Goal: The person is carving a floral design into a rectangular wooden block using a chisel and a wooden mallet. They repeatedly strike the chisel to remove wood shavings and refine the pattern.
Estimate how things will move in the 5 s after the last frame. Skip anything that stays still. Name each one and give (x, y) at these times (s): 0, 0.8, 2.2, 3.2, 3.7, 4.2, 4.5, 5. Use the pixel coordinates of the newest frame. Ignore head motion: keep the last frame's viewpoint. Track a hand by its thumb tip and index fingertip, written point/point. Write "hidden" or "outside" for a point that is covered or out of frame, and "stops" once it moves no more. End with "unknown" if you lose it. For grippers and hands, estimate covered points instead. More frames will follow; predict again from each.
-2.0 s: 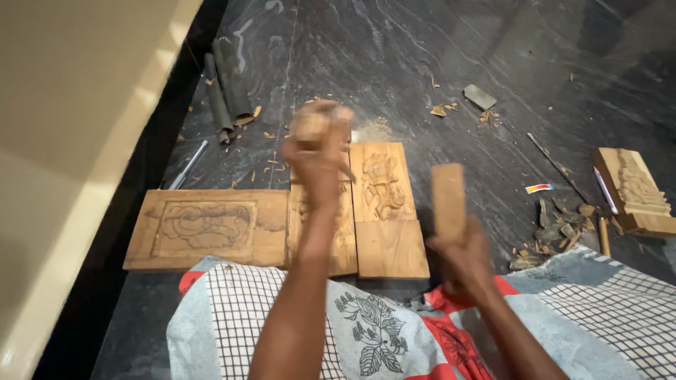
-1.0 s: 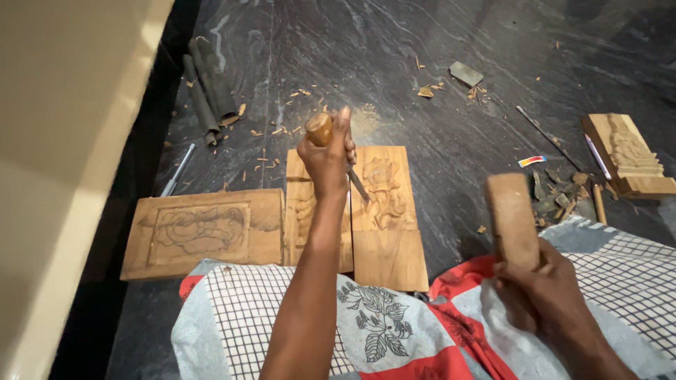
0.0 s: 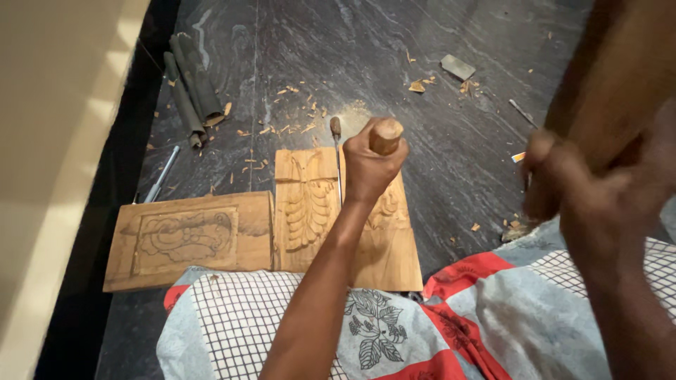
wooden-handled chisel: (381, 153) (321, 159) (340, 168) (361, 148) (354, 168) (364, 164) (342, 167) (339, 165)
wooden block mallet: (607, 90) (520, 180) (517, 181) (506, 184) (500, 174) (396, 107) (473, 142) (501, 176)
left hand: (402, 138)/(395, 126) (323, 121)/(322, 118) (351, 129)/(348, 127) (380, 124)/(376, 113) (373, 150)/(371, 135) (387, 153)/(383, 142) (334, 125)/(333, 121) (351, 127)/(345, 122)
right hand: (545, 153)/(586, 114) (488, 221)/(530, 172) (487, 226)/(521, 186) (480, 230)/(510, 188) (474, 222)/(509, 174) (424, 150)/(425, 77) (470, 199)/(502, 128) (485, 222)/(517, 179)

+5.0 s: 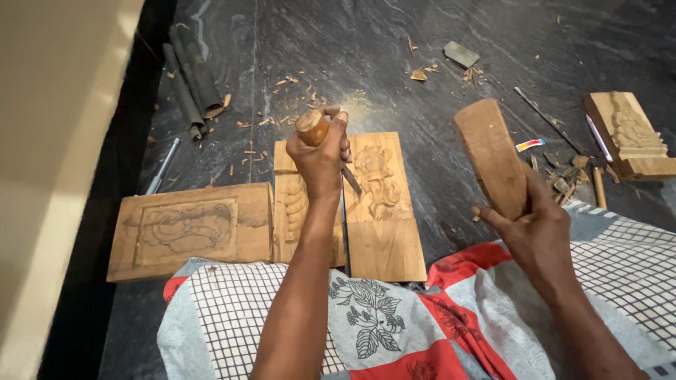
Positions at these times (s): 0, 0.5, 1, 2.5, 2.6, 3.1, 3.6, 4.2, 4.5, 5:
wooden-handled chisel: (332, 154) (339, 154) (342, 152) (365, 144) (371, 143) (337, 133) (350, 144) (369, 139) (367, 143) (371, 138)
wooden block mallet: (495, 163) (489, 164) (529, 122) (506, 87) (505, 68) (494, 147) (513, 177) (496, 179) (584, 51) (536, 4)
left hand: (342, 116)/(337, 110) (353, 119)/(349, 114) (360, 123)/(355, 116) (384, 123)/(380, 111) (391, 122)/(384, 111) (350, 107)/(345, 86) (372, 109)/(367, 109) (394, 116)/(388, 110) (388, 122)/(382, 113) (390, 120)/(387, 110)
right hand: (479, 209)/(512, 165) (472, 214)/(508, 162) (487, 190)/(547, 129) (474, 164)/(534, 83) (462, 141)/(529, 47) (487, 207)/(522, 145) (494, 224)/(525, 182) (478, 224)/(510, 175) (507, 115)/(576, 60) (467, 65)/(491, 49)

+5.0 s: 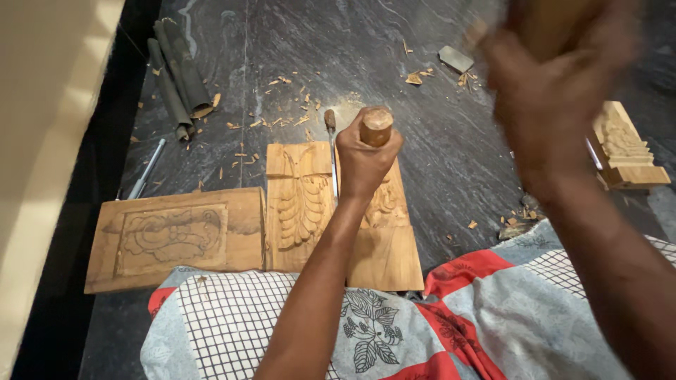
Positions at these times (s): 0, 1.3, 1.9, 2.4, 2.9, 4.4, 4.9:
wooden-handled chisel: (373, 147) (353, 153) (363, 151) (395, 149) (336, 132) (354, 128) (338, 138)
wooden block mallet: (555, 21) (522, 161) (497, 168) (445, 105) (506, 186) (444, 209) (444, 208)
left hand: (394, 129)/(391, 119) (375, 123)/(370, 121) (388, 125)/(382, 119) (419, 136)/(414, 118) (349, 108)/(349, 89) (375, 117)/(347, 93) (365, 109)/(329, 80)
right hand: (479, 78)/(504, 63) (488, 213)/(536, 165) (473, 221)/(521, 165) (494, 148)/(494, 75) (490, 227)/(524, 183) (441, 247)/(466, 231) (442, 246)/(466, 229)

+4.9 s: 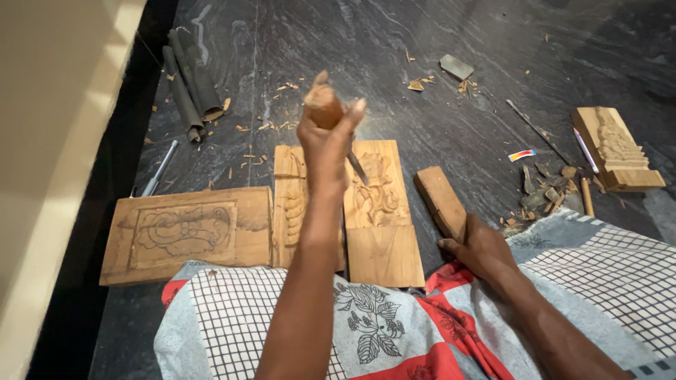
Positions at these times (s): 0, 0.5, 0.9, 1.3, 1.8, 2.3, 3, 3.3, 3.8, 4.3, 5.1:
wooden-handled chisel: (340, 134) (348, 145) (348, 157) (350, 159) (355, 161) (357, 159) (352, 158) (355, 160) (357, 157) (369, 161) (373, 160)
wooden block mallet: (444, 206) (444, 206) (443, 204) (442, 205) (442, 205) (522, 130) (473, 66) (515, 63) (453, 78) (534, 56) (556, 72)
left hand: (365, 106)/(331, 80) (359, 119)/(347, 89) (359, 119)/(359, 116) (362, 123)/(362, 119) (372, 130)/(371, 124) (373, 130)/(372, 118) (360, 130)/(361, 116) (369, 136)/(372, 124) (373, 130)/(371, 118) (387, 140)/(388, 129) (394, 137)/(395, 128)
right hand: (441, 242)/(465, 226) (441, 240)/(465, 225) (443, 241)/(466, 225) (442, 242)/(466, 226) (440, 241)/(464, 223) (487, 188)/(529, 154) (479, 141)/(513, 50) (490, 122)/(554, 38) (470, 151)/(500, 62) (468, 97)/(538, 33) (512, 137)/(592, 58)

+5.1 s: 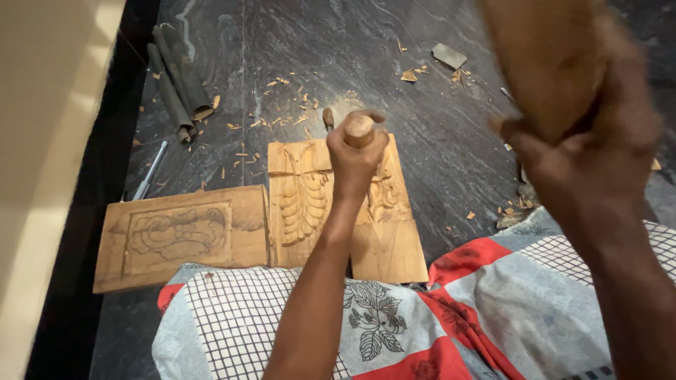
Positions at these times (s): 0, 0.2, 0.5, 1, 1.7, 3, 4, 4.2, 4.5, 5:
wooden-handled chisel: (362, 154) (368, 153) (354, 148) (366, 147) (376, 149) (326, 137) (320, 161) stops
wooden block mallet: (544, 58) (413, 60) (486, 86) (499, 96) (558, 51) (451, 199) (446, 194) (470, 159) (499, 71) hidden
left hand: (383, 130)/(383, 121) (389, 143)/(388, 132) (379, 116)/(374, 115) (394, 115)/(387, 120) (404, 128)/(401, 126) (348, 102)/(345, 91) (305, 113)/(308, 127) (306, 115)/(307, 129) (306, 115)/(305, 130) (307, 121)/(305, 132)
right hand: (501, 126)/(580, 42) (470, 126)/(471, 57) (485, 168)/(526, 92) (485, 178)/(535, 99) (493, 115)/(569, 38) (442, 233)/(452, 219) (439, 226)/(449, 209) (451, 198)/(464, 187) (459, 122)/(480, 102) (323, 26)/(326, 17)

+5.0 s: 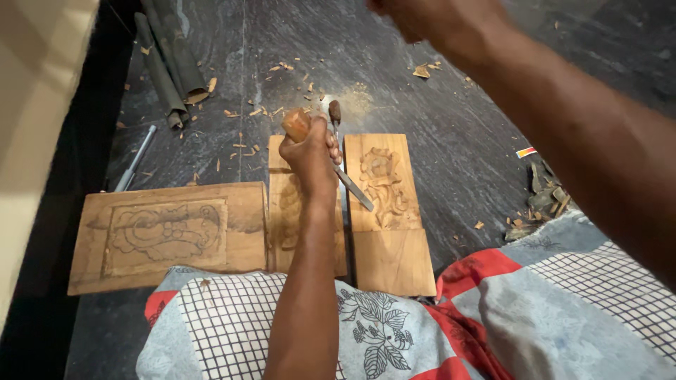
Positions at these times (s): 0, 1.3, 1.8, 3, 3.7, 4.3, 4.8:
wooden-handled chisel: (330, 161) (336, 165) (337, 163) (340, 160) (342, 166) (347, 166) (350, 163)
wooden block mallet: hidden (286, 101) (287, 84) hidden (294, 103) (282, 39) (325, 28)
wooden block with flower carving: (388, 213) (394, 212) (393, 212) (395, 214) (396, 215) (402, 216) (406, 217)
left hand: (322, 115)/(320, 127) (327, 121)/(327, 121) (330, 122)/(327, 122) (335, 115)/(332, 121) (335, 123)/(331, 123) (340, 129)/(337, 128) (327, 120)/(330, 119)
right hand: (355, 12)/(359, 2) (319, 61)/(303, 39) (334, 62)/(308, 37) (429, 5)/outside (321, 51)/(318, 47) (335, 56)/(335, 44) (375, 71)/(373, 19)

